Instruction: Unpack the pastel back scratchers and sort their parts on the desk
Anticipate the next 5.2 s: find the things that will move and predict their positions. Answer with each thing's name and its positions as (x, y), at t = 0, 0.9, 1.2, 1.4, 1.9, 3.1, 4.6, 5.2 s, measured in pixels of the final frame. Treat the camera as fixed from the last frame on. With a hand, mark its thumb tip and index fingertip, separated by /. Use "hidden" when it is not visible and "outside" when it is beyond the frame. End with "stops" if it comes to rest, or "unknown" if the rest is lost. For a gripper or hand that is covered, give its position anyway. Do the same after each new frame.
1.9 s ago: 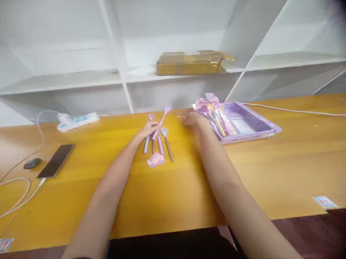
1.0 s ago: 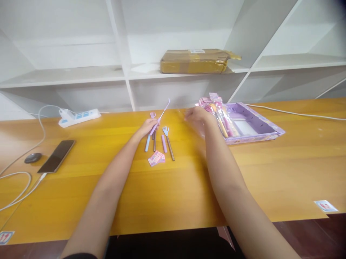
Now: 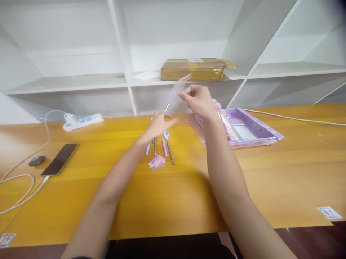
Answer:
purple back scratcher: (168, 106) (178, 93) (178, 88) (197, 79) (192, 90) (176, 104) (150, 98) (144, 97)
clear plastic bag: (180, 94) (159, 95) (156, 88) (152, 83) (103, 63) (133, 85) (123, 86) (129, 92)
left hand: (177, 119)/(171, 119) (172, 113)/(170, 118) (175, 111)/(175, 115) (168, 106)/(168, 110) (139, 82)/(139, 90) (156, 91)/(152, 97) (159, 97)/(156, 100) (160, 97)/(156, 99)
right hand: (177, 93)/(184, 98) (163, 96)/(167, 104) (164, 89)/(166, 101) (191, 69)/(178, 84) (191, 86)/(188, 106) (169, 99)/(174, 112) (172, 112)/(177, 115) (168, 105)/(178, 112)

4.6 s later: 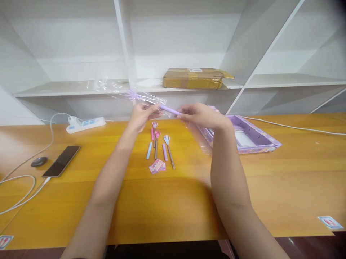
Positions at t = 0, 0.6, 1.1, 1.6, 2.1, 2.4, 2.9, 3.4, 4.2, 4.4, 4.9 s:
purple back scratcher: (154, 104) (148, 103) (147, 103) (144, 102) (142, 102) (145, 105) (151, 107) (150, 107) (152, 107) stops
clear plastic bag: (129, 93) (134, 98) (137, 99) (141, 101) (140, 101) (145, 103) (149, 106) (148, 105) (149, 104) stops
left hand: (162, 103)/(158, 106) (163, 104)/(159, 105) (165, 107)/(162, 107) (171, 112)/(169, 113) (165, 110)/(163, 111) (164, 110)/(163, 111) (171, 120)/(171, 119) (173, 124)/(170, 120) (175, 128)/(173, 124) stops
right hand: (174, 118)/(178, 121) (170, 111)/(180, 117) (169, 113)/(178, 109) (165, 119)/(175, 109) (186, 96)/(181, 106) (182, 117)/(174, 110) (170, 117)/(172, 119) (171, 117)/(173, 119) (166, 121)/(180, 124) (165, 122)/(182, 123) (168, 121)/(183, 125)

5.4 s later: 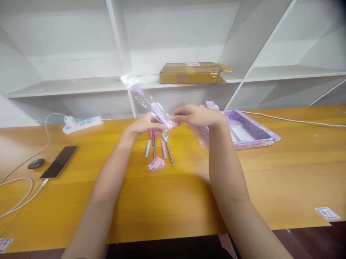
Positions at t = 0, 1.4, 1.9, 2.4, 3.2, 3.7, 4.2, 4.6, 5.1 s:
purple back scratcher: (151, 106) (158, 151) (156, 163) (152, 167) (152, 167) (151, 164) (158, 167) stops
clear plastic bag: (149, 103) (158, 148) (155, 161) (151, 164) (151, 164) (151, 160) (158, 161) stops
pink label card: (155, 164) (155, 164) (155, 164) (156, 162) (157, 159) (156, 134) (151, 123) (157, 118) (154, 117)
right hand: (168, 119)/(172, 123) (156, 142)/(149, 136) (153, 145)/(154, 145) unknown

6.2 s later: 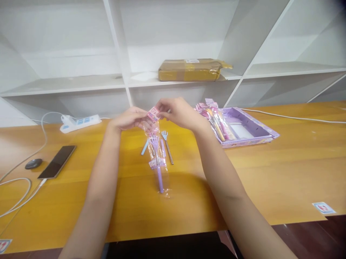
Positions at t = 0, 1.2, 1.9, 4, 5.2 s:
purple back scratcher: (158, 164) (160, 162) (161, 162) (159, 161) (262, 94)
clear plastic bag: (158, 158) (160, 156) (161, 155) (159, 155) (269, 82)
pink label card: (154, 114) (151, 121) (154, 125) (156, 123) (291, 44)
left hand: (151, 116)/(155, 121) (151, 113)/(152, 119) (155, 112)/(154, 119) (155, 129)/(157, 127) (144, 111)/(144, 115)
right hand: (160, 115)/(156, 115) (155, 117)/(151, 120) (156, 116)/(153, 107) (162, 125)/(164, 125) (261, 88)/(274, 72)

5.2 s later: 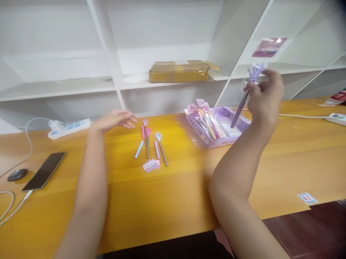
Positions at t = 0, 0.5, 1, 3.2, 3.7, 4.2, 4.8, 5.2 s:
purple back scratcher: (247, 94) (208, 123) (208, 123) hidden hidden hidden hidden hidden
clear plastic bag: (252, 83) (207, 120) (207, 120) hidden hidden hidden hidden hidden
pink label card: (269, 47) (198, 104) stops
pink back scratcher: (144, 129) (144, 129) (144, 129) (158, 123) stops
left hand: (135, 114)/(135, 118) (128, 111)/(128, 113) (123, 122)/(120, 124) (145, 125)/(141, 124) (144, 123)/(140, 123) (144, 123)/(140, 123) (145, 125)/(141, 124) (146, 125)/(141, 124)
right hand: (245, 89)/(256, 73) (215, 108)/(214, 105) (171, 113)/(172, 114) stops

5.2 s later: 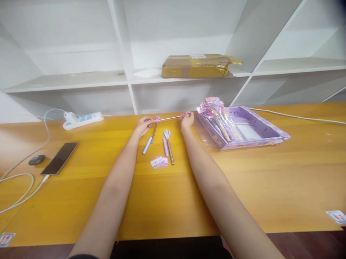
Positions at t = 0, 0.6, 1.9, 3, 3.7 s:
pink back scratcher: (169, 118) (168, 118) (162, 119) (156, 117) (159, 115)
left hand: (155, 121)/(151, 120) (154, 121)/(150, 119) (154, 121)/(150, 119) (152, 109)/(150, 117) (144, 110)/(139, 119)
right hand: (186, 113)/(184, 112) (185, 115)/(183, 114) (173, 116)/(170, 118) (166, 109)/(166, 115) (178, 104)/(174, 114)

